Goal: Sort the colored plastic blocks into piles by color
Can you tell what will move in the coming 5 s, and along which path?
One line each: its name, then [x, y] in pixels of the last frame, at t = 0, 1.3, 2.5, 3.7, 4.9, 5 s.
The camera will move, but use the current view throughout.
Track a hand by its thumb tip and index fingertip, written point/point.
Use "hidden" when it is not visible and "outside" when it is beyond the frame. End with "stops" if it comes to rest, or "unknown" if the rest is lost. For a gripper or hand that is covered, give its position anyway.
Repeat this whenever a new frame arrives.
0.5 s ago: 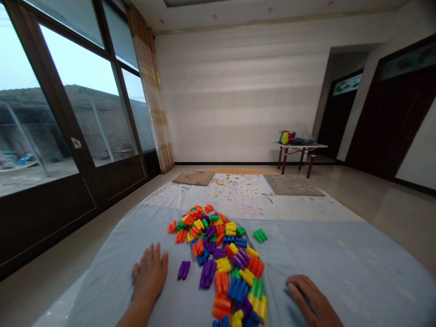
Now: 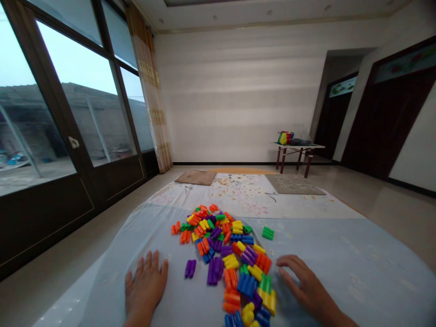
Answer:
pile of colored plastic blocks: [226, 254] [230, 255] [237, 264] [238, 271] [236, 265] [237, 265]
right hand: [281, 270]/[276, 267] [212, 219]/[217, 221] [228, 246]/[233, 239] [238, 232]/[244, 239] [254, 219]/[249, 222] [270, 223]/[262, 222]

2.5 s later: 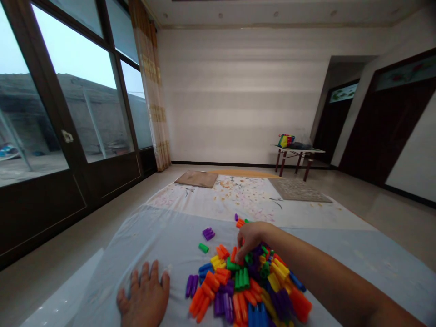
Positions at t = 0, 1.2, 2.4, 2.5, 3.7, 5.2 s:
pile of colored plastic blocks: [245, 280] [247, 288] [244, 280] [246, 281] [250, 291] [245, 278]
left hand: [162, 276]/[153, 263] [162, 271]/[152, 260] [161, 272]/[154, 259] [162, 273]/[154, 258] [126, 322]/[115, 295] [254, 303]/[244, 269]
right hand: [236, 260]/[241, 251] [247, 245]/[253, 251] [265, 230]/[257, 232] [283, 236]/[271, 233] [316, 283]/[302, 268] [279, 321]/[267, 273]

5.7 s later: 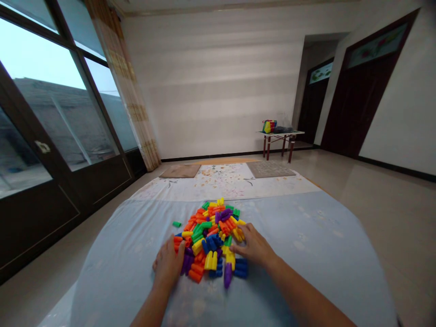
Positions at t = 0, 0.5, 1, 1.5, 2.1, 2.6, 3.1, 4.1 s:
left hand: [181, 242]/[173, 236] [182, 232]/[187, 227] [166, 247]/[173, 243] [168, 246]/[176, 244] [185, 237]/[187, 229] [163, 241]/[165, 240] [165, 244]/[168, 244] [159, 246]/[168, 242]
right hand: [233, 248]/[234, 227] [226, 238]/[221, 229] [225, 247]/[217, 234] [245, 251]/[240, 242] [249, 234]/[244, 234] [250, 235]/[244, 236] [250, 235]/[244, 238] [244, 230]/[242, 232]

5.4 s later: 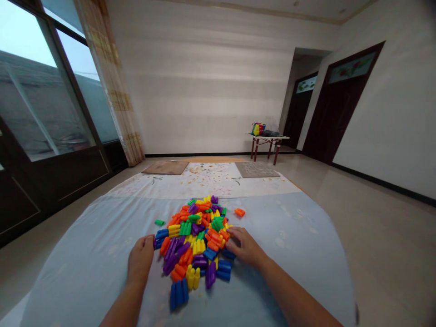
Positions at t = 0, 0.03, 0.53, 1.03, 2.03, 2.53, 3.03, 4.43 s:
orange plastic block: [239, 213] [239, 213] [237, 213] [223, 222] [247, 224] [239, 198] [237, 201] [237, 201]
right hand: [226, 245]/[224, 232] [225, 248]/[223, 233] [235, 219]/[233, 211] [229, 229]/[226, 224] [246, 229]/[245, 219] [239, 203]/[238, 198] [239, 211]/[240, 203] [208, 240]/[208, 230]

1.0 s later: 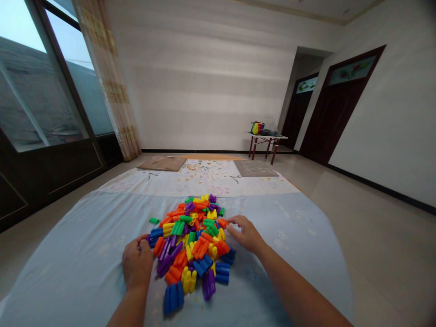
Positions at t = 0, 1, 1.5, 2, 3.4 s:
orange plastic block: [222, 223] [247, 224] [238, 197] [236, 200] [236, 200]
right hand: [228, 229]/[225, 224] [245, 229]/[244, 218] [237, 202]/[237, 197] [237, 210]/[239, 202] [206, 241]/[206, 230]

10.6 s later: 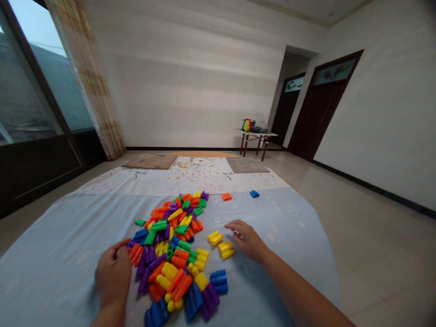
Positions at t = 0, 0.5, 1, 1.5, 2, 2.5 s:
yellow plastic block: [225, 249] [233, 233] [232, 228] [233, 218] stops
right hand: [233, 237]/[223, 230] [235, 242]/[228, 227] [237, 232]/[230, 220] [235, 223]/[231, 213] [236, 221]/[232, 212] [217, 244]/[215, 230]

